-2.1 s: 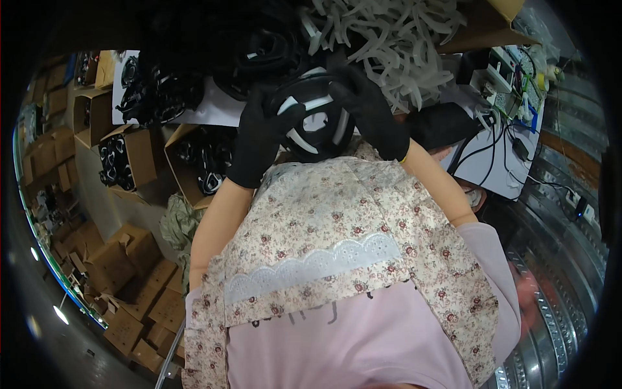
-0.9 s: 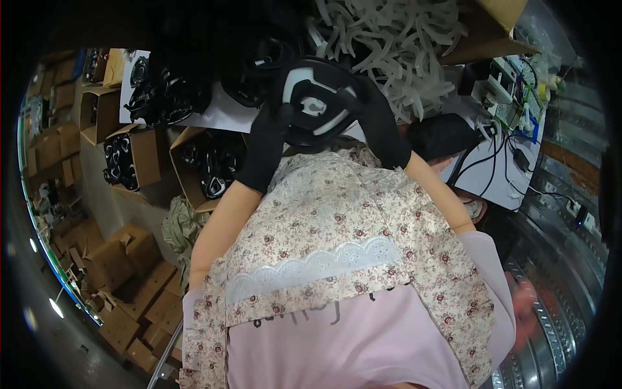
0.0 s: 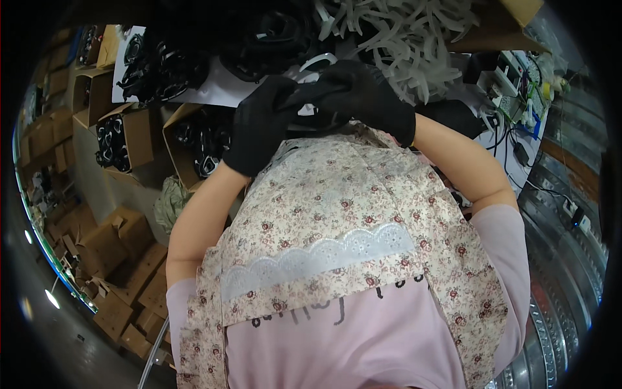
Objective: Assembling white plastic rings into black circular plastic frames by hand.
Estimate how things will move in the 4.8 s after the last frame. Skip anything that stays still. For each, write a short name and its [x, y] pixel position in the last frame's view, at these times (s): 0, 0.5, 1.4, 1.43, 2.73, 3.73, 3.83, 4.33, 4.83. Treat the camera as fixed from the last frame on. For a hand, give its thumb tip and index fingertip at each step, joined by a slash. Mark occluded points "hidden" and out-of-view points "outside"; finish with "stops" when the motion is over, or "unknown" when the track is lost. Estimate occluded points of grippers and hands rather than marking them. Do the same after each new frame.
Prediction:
black plastic frame: [311, 101] [315, 88] [297, 75] [297, 76] [285, 129] hidden hidden hidden hidden
white U-shaped plastic insert: [311, 97] [317, 93] [300, 89] [300, 90] [285, 129] hidden hidden hidden hidden
black plastic frame: [271, 35] [271, 35] [271, 35] [271, 35] [271, 35] [271, 35] [273, 30] [287, 62] [306, 68]
left hand: [296, 102]/[292, 79] [300, 95]/[294, 69] [270, 89]/[278, 72] [275, 100]/[278, 76] [250, 113]/[276, 112] [208, 137]/[209, 126] [227, 111]/[225, 98] [253, 68]/[259, 59] [277, 71]/[277, 53]
right hand: [320, 102]/[318, 86] [325, 76]/[330, 25] [324, 82]/[319, 44] [327, 96]/[319, 57] [270, 118]/[276, 82] [308, 85]/[299, 67] [306, 58]/[296, 42] [327, 73]/[321, 57] [394, 21]/[403, 24]

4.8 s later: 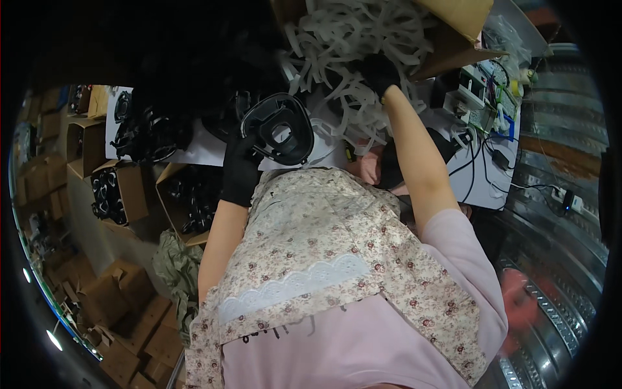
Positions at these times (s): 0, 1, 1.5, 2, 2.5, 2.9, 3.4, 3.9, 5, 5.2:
black plastic frame: [278, 129] [304, 130] [316, 143] [308, 154] [311, 159] [313, 142] [294, 160] [292, 155] [289, 145] [271, 132]
white U-shaped plastic insert: hidden [298, 122] [314, 136] [305, 146] [309, 153] [313, 134] [300, 159] [298, 161] [291, 157] [278, 145]
left hand: [252, 136]/[250, 118] [275, 146]/[268, 116] [300, 155]/[287, 121] [296, 153]/[285, 132] [303, 157]/[297, 134] [290, 126]/[282, 108] [279, 160]/[280, 136] [270, 146]/[267, 124] [261, 150]/[264, 134] [259, 158]/[257, 134]
right hand: [354, 64]/[364, 64] [317, 98]/[316, 72] [332, 113]/[326, 95] [320, 126]/[320, 109] [321, 139]/[318, 128] [328, 118]/[321, 109] [300, 154]/[289, 126] [301, 136]/[295, 123] [278, 131]/[272, 104] [294, 138]/[292, 109]

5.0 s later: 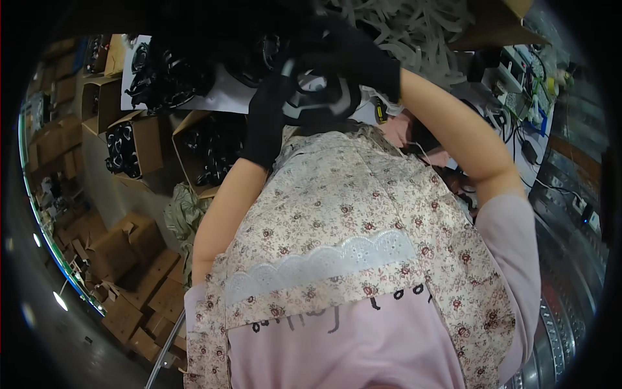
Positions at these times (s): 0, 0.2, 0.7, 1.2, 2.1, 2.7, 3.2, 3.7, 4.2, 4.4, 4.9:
black plastic frame: [319, 89] [301, 71] [330, 116] [336, 138] [295, 127] [209, 148] hidden hidden hidden hidden hidden
white U-shaped plastic insert: [321, 100] [308, 82] [335, 111] [338, 128] [304, 118] [207, 139] hidden hidden hidden hidden hidden
black plastic frame: hidden hidden hidden hidden hidden hidden [306, 22] [305, 54] [306, 80] [317, 80] [304, 65]
white U-shaped plastic insert: hidden hidden hidden hidden hidden hidden hidden hidden hidden [413, 86] [426, 48]
left hand: [288, 88]/[293, 74] [286, 92]/[286, 68] [278, 96]/[301, 89] [296, 112]/[324, 124] [254, 96]/[292, 95] [196, 151]/[200, 135] [245, 85]/[251, 76] [292, 60]/[300, 51] [292, 79]/[304, 69] [293, 72]/[303, 62] [279, 67]/[293, 54]
right hand: [309, 70]/[305, 42] [327, 77]/[326, 50] [324, 88]/[309, 52] [318, 127]/[308, 82] [315, 91]/[299, 81] [306, 106]/[297, 94] [302, 15]/outside [334, 66]/[334, 58] [429, 92]/[439, 75] [421, 90]/[426, 76] [437, 64]/[441, 51]

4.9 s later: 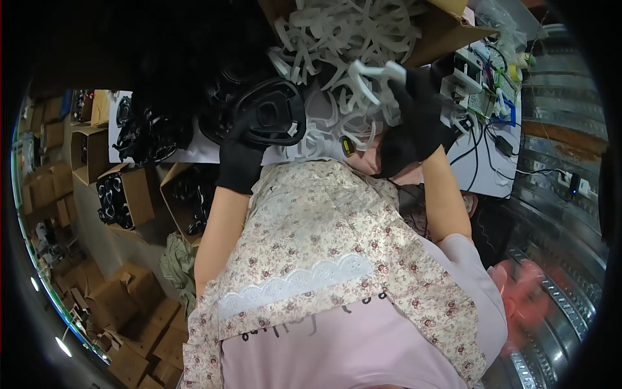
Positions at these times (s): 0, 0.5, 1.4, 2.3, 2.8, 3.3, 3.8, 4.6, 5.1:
black plastic frame: [269, 114] [285, 117] [232, 112] [286, 149] [286, 151] [286, 153] [286, 157] [273, 142] [275, 155]
white U-shaped plastic insert: [377, 78] [292, 93] [262, 115] [284, 140] [283, 139] [283, 140] [283, 146] [278, 139] [283, 163]
left hand: [247, 119]/[258, 105] [273, 143]/[286, 123] [216, 130]/[233, 110] [273, 146]/[264, 124] [273, 148]/[256, 122] [270, 145]/[260, 127] [272, 150]/[260, 131] [254, 141]/[258, 114] [266, 154]/[268, 134]
right hand: [389, 90]/[392, 77] [322, 92]/[313, 78] [293, 108]/[283, 97] [308, 123]/[313, 92] [304, 118]/[307, 95] [304, 129]/[299, 98] [298, 122]/[293, 106] [298, 107]/[299, 66] [286, 151]/[280, 140]

